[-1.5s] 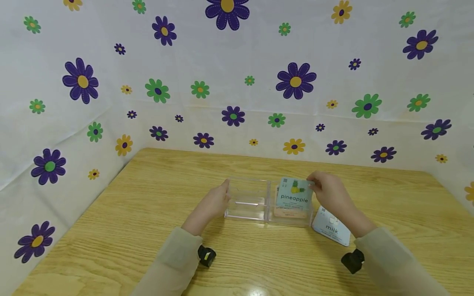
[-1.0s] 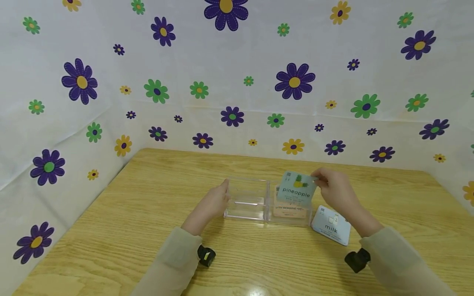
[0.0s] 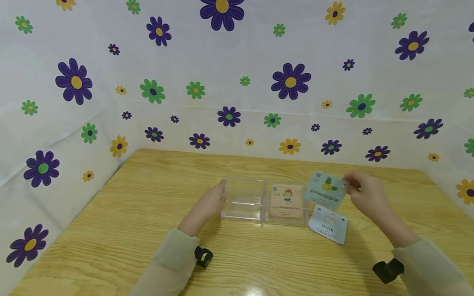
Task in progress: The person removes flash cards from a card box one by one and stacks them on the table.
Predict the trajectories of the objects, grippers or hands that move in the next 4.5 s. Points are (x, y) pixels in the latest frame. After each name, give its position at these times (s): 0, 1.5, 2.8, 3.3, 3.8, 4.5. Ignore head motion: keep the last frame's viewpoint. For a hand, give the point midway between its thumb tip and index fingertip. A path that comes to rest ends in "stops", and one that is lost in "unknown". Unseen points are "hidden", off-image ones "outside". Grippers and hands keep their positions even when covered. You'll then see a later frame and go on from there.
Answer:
teal pineapple flash card: (325, 191) (330, 216) (329, 223) stops
right hand: (330, 181) (332, 204) (330, 212) (331, 214) (331, 214) (329, 210)

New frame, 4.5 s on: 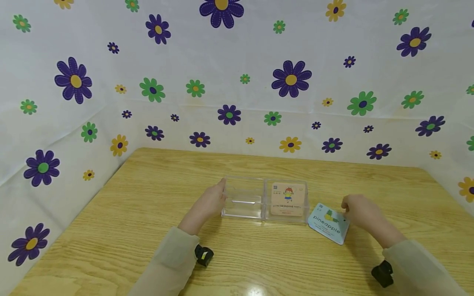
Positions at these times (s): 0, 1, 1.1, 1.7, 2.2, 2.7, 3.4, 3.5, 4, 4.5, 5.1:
peach skipping rope flash card: (287, 200) (287, 200) (287, 200) (287, 200) (287, 201) (289, 200) (290, 199) (290, 198) (292, 192) (297, 186) (326, 189)
right hand: (329, 208) (302, 185) (300, 185) (284, 187) (284, 190) (287, 190) (289, 186) (289, 186) (293, 179) (299, 174) (329, 179)

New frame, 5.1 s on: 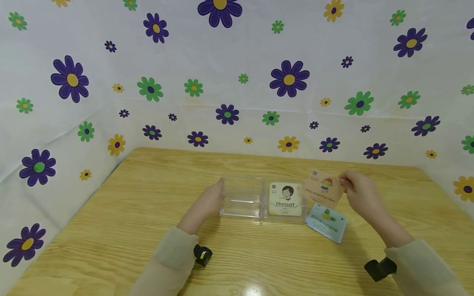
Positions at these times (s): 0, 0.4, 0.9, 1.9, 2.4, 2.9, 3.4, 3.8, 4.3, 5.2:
peach skipping rope flash card: (324, 188) (330, 192) (329, 208) (326, 217) (325, 219) (325, 220) (325, 221) (325, 221) (325, 222) (321, 224)
right hand: (326, 179) (332, 184) (330, 197) (326, 205) (325, 207) (324, 207) (325, 209) (324, 209) (322, 206) (299, 188)

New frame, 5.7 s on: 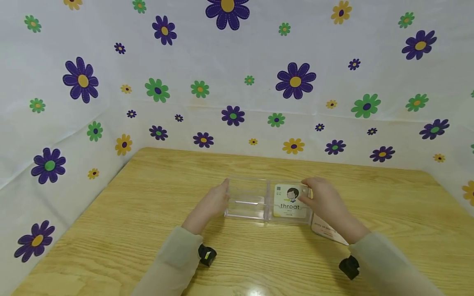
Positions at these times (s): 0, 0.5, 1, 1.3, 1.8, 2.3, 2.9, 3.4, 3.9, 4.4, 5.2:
pale yellow throat flash card: (290, 201) (290, 201) (292, 200) (293, 199) (293, 193) (300, 185) (327, 188) (334, 198) (335, 214) (332, 219) (331, 224)
right hand: (289, 188) (285, 191) (287, 188) (288, 187) (293, 178) (304, 172) (330, 176) (338, 185) (333, 197) (330, 203) (328, 208)

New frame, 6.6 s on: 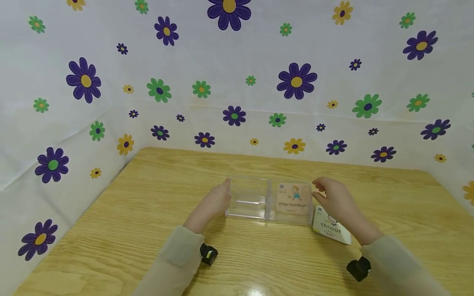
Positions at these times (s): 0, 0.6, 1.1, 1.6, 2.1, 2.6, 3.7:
peach play football flash card: (293, 200) (292, 201) (293, 201) (295, 194) (320, 191) (336, 214) (331, 225)
right hand: (300, 186) (293, 189) (294, 188) (300, 182) (327, 182) (337, 200) (330, 212)

